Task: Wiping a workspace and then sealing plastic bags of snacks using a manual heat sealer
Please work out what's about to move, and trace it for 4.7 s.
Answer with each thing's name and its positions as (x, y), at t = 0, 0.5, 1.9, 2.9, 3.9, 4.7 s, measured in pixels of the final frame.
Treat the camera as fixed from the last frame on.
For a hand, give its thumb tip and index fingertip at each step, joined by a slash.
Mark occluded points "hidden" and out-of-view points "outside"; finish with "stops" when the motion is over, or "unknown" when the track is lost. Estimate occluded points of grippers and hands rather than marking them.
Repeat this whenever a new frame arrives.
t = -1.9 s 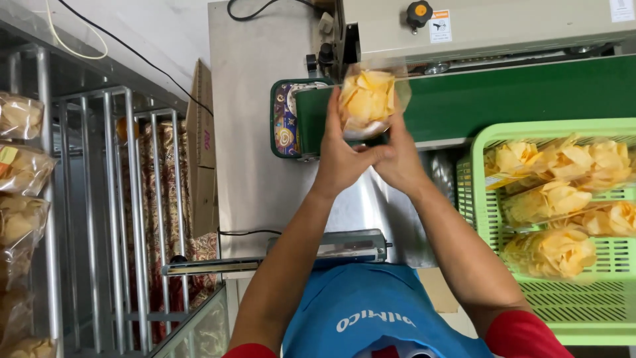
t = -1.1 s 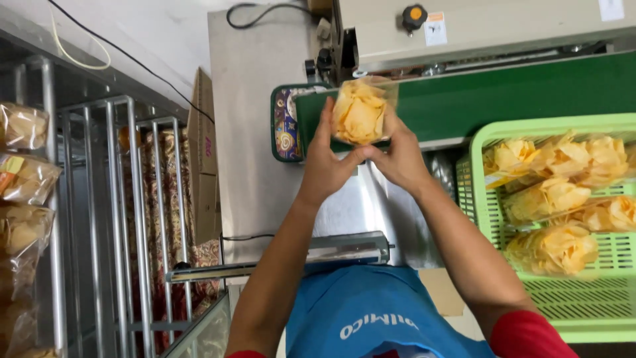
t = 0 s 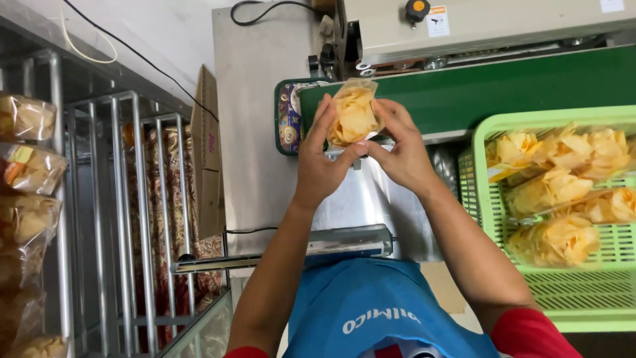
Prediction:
yellow-labelled bag of chips: (353, 114) (349, 106) (347, 120) (348, 118) (361, 138) (364, 130)
left hand: (367, 151)/(333, 105) (356, 136)/(328, 105) (347, 120)/(343, 117) (347, 128)/(338, 120) (359, 132)/(350, 133) (358, 120)/(353, 95)
right hand: (362, 145)/(375, 103) (367, 127)/(378, 102) (359, 126)/(364, 118) (369, 131)/(371, 119) (368, 133)/(371, 126) (374, 125)/(394, 75)

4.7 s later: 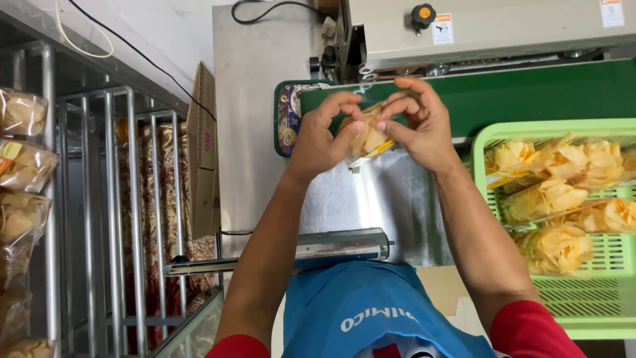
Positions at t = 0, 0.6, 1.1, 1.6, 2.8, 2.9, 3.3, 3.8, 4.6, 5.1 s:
yellow-labelled bag of chips: (367, 135) (368, 138) (370, 132) (368, 129) (370, 128) (368, 125) (373, 129) (375, 129) (378, 133) (377, 150)
left hand: (361, 125)/(357, 101) (368, 124)/(360, 105) (376, 138)/(351, 129) (381, 146)/(353, 130) (365, 134)/(359, 133) (361, 127)/(359, 127) (369, 131)/(366, 129) (374, 122)/(366, 115) (370, 125)/(367, 119) (368, 146)/(369, 135)
right hand: (376, 131)/(398, 82) (376, 124)/(394, 86) (380, 120)/(401, 87) (383, 120)/(404, 90) (379, 123)/(400, 93) (378, 119)/(399, 87) (383, 126)/(400, 98) (385, 125)/(393, 107) (395, 122)/(393, 119) (393, 146)/(397, 139)

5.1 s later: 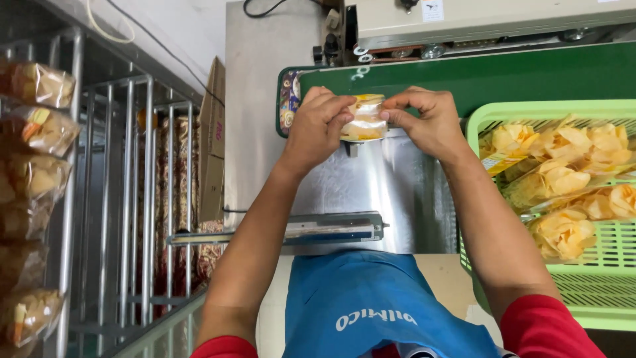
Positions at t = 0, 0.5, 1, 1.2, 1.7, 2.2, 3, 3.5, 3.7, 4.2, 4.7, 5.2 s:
yellow-labelled bag of chips: (364, 118) (328, 185) (309, 192) (310, 196) (309, 195) (306, 196) (310, 185) (305, 183) (310, 185) stops
blue-grey heat sealer lever arm: (219, 238) (219, 238) (219, 238) (219, 238) (219, 238) (219, 238) (219, 238) (263, 258) (317, 230) (329, 217) stops
left hand: (354, 114)/(356, 104) (316, 181)/(315, 182) (303, 223)/(303, 226) (301, 232)/(302, 232) (300, 243)/(302, 239) (308, 252)/(309, 236) (309, 255)/(312, 234) (306, 256)/(310, 232) (315, 256)/(313, 231) stops
right hand: (379, 115)/(383, 107) (338, 181)/(339, 181) (324, 225)/(323, 226) (321, 235)/(316, 231) (319, 237)/(317, 232) (323, 237)/(322, 235) (239, 232)/(232, 204) (294, 255)/(288, 223) (344, 216)/(360, 226) (354, 208)/(368, 211) (357, 208)/(368, 213) (360, 207)/(370, 213)

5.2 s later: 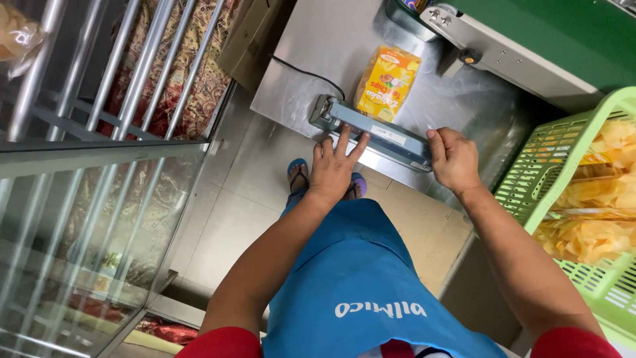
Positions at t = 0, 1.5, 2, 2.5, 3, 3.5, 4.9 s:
yellow-labelled bag of chips: (388, 85) (386, 85) (387, 86) (385, 88) (381, 89) (388, 45) hidden
blue-grey heat sealer lever arm: (384, 131) (249, 61) (267, 82) stops
left hand: (346, 160)/(367, 136) (345, 158)/(355, 145) (334, 169)/(347, 146) (393, 89)/(361, 49) (393, 90)/(370, 58) (399, 51)/(384, 6) unknown
right hand: (432, 132)/(433, 144) (255, 91)/(255, 55) (367, 134)/(369, 124) (379, 144)/(376, 132) (378, 138)/(376, 130) (417, 120)/(412, 110) (417, 142)/(419, 131)

